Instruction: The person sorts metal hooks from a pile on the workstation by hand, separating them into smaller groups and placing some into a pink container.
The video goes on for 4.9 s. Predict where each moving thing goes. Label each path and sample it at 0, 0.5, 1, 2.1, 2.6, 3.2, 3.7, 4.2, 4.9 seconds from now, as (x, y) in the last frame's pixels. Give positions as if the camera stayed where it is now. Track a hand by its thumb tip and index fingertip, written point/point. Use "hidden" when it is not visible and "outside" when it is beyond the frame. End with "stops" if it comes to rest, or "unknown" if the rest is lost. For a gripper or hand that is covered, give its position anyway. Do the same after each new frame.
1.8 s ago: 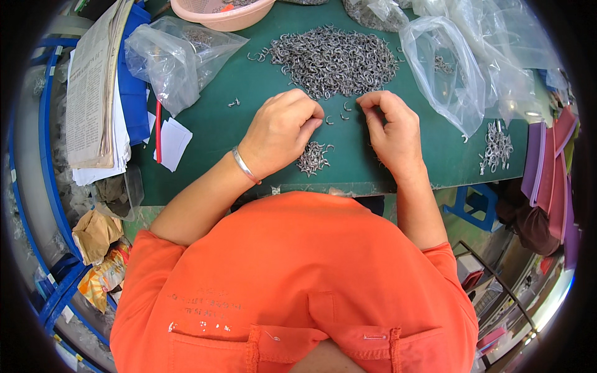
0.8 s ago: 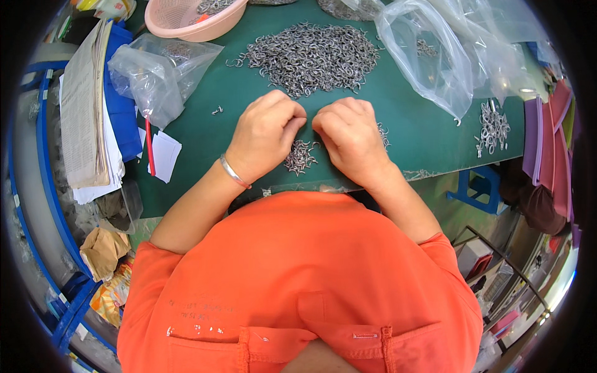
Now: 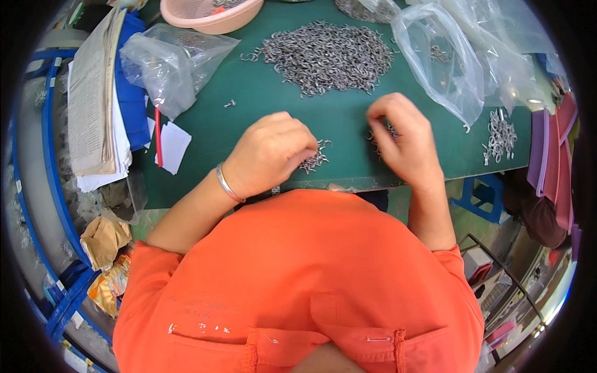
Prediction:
curved metal hook: hidden hidden (330, 117) (328, 114) (337, 106) (377, 116) (389, 113) (392, 138) hidden
left hand: (310, 149)/(309, 145) (296, 125)/(296, 120) (304, 113)/(311, 103) (302, 105)/(306, 98) (303, 113)/(306, 106) (302, 111)/(303, 108) (323, 145)/(325, 141) (349, 139)/(357, 128) (355, 140)/(370, 115)
right hand: (372, 123)/(371, 117) (349, 115)/(335, 102) (351, 117)/(342, 106) (336, 114)/(332, 108) (342, 113)/(344, 106) (381, 123)/(384, 118) (394, 120)/(399, 115) (398, 140)/(401, 134) (369, 140)/(375, 137)

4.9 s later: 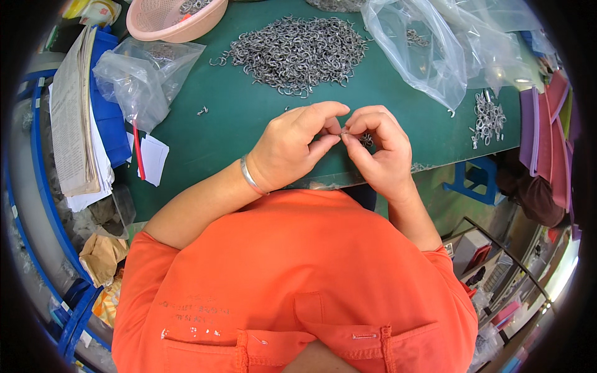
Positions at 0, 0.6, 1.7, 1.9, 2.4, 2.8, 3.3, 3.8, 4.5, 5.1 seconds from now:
curved metal hook: (302, 112) (302, 112) (302, 112) (302, 112) (302, 112) (302, 112) (288, 116) (321, 111) hidden hidden
left hand: (332, 135)/(345, 108) (282, 106)/(282, 87) (270, 161)/(273, 148) (263, 162)/(263, 137) (273, 141)/(277, 127) (283, 115)/(283, 112) (279, 119)/(281, 111) (285, 125)/(285, 118) (275, 138)/(278, 134) (291, 124)/(293, 119)
right hand: (347, 134)/(353, 131) (373, 129)/(373, 125) (312, 163)/(303, 153) (313, 163)/(304, 138) (325, 121)/(322, 116) (315, 123)/(314, 121) (305, 114)/(303, 114) (329, 104)/(326, 101) (311, 130)/(309, 130) (338, 118)/(338, 115)

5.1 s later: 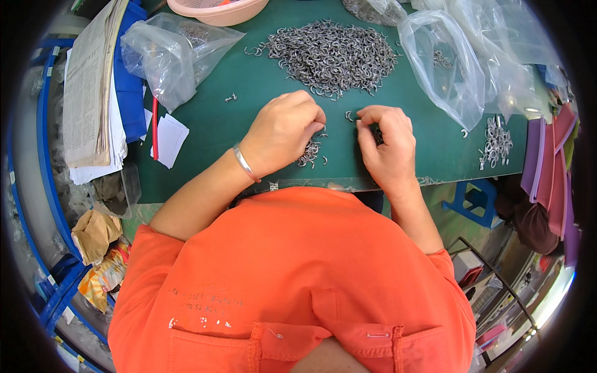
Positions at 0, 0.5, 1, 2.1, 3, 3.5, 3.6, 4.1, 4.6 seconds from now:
curved metal hook: hidden hidden hidden hidden (328, 129) (328, 129) (328, 129) (314, 135) hidden
left hand: (316, 124)/(320, 119) (309, 136)/(314, 130) (330, 123)/(333, 118) (317, 116)/(321, 103) (310, 103)/(312, 98) (295, 98)/(297, 94) (296, 101)/(299, 97) (304, 115)/(307, 111) (318, 113)/(317, 108)
right hand: (361, 124)/(363, 122) (360, 122)/(363, 117) (363, 128)/(365, 123) (336, 109)/(331, 103) (338, 115)/(333, 110) (345, 112)/(341, 107) (378, 116)/(373, 110) (323, 140)/(320, 136) (324, 130)/(326, 122)

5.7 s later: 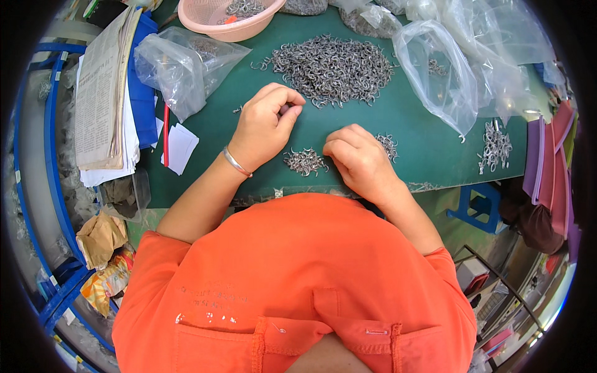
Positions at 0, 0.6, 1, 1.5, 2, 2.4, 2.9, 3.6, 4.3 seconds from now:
left hand: (295, 107)/(298, 101) (316, 125)/(324, 112) (313, 131)/(318, 121) (304, 116)/(311, 111) (300, 114)/(305, 108) (314, 123)/(318, 117) (309, 122)/(313, 116) (323, 121)/(328, 117) (325, 124)/(321, 116)
right hand: (338, 152)/(333, 150) (347, 128)/(333, 116) (348, 132)/(342, 124) (334, 131)/(330, 127) (371, 132)/(371, 123) (338, 121)/(337, 117) (341, 118)/(341, 115) (354, 127)/(354, 124) (337, 124)/(338, 116)

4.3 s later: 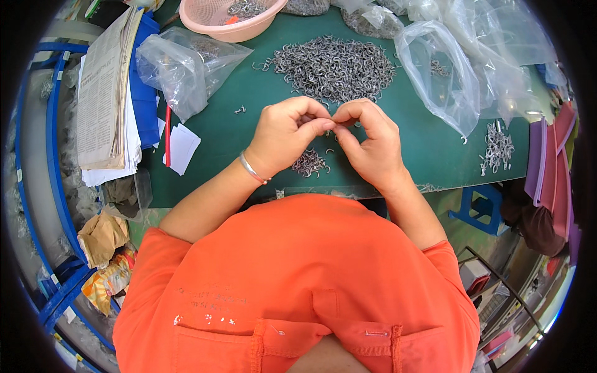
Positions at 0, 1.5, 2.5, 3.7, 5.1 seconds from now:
curved metal hook: (333, 123) (237, 103) stops
left hand: (327, 125)/(324, 117) (321, 123)/(324, 118) (319, 134)/(321, 125) (309, 122)/(316, 110) (300, 116)/(302, 110)
right hand: (339, 125)/(340, 117) (350, 145)/(351, 143) (342, 125)/(335, 119) (354, 124)/(340, 112) (356, 121)/(352, 113)

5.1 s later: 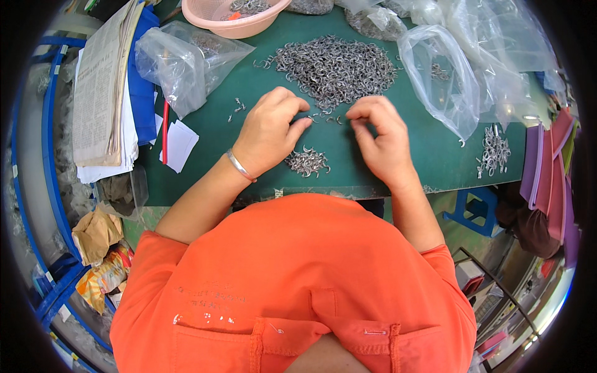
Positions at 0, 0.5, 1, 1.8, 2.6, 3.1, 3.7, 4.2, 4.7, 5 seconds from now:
left hand: (301, 115)/(303, 109) (302, 118)/(304, 112) (298, 120)/(299, 116) (311, 131)/(313, 126) (321, 126)/(326, 121) (323, 134)/(328, 124) (312, 120)/(313, 115) (312, 123)/(315, 118) (336, 138)/(338, 136) (347, 141)/(350, 136)
right hand: (356, 121)/(353, 113) (341, 124)/(340, 118) (333, 120)/(333, 118) (348, 122)/(343, 115) (348, 132)/(346, 127) (351, 128)/(351, 122) (339, 138)/(338, 136) (355, 135)/(352, 130) (408, 138)/(404, 132) (401, 138)/(397, 132)

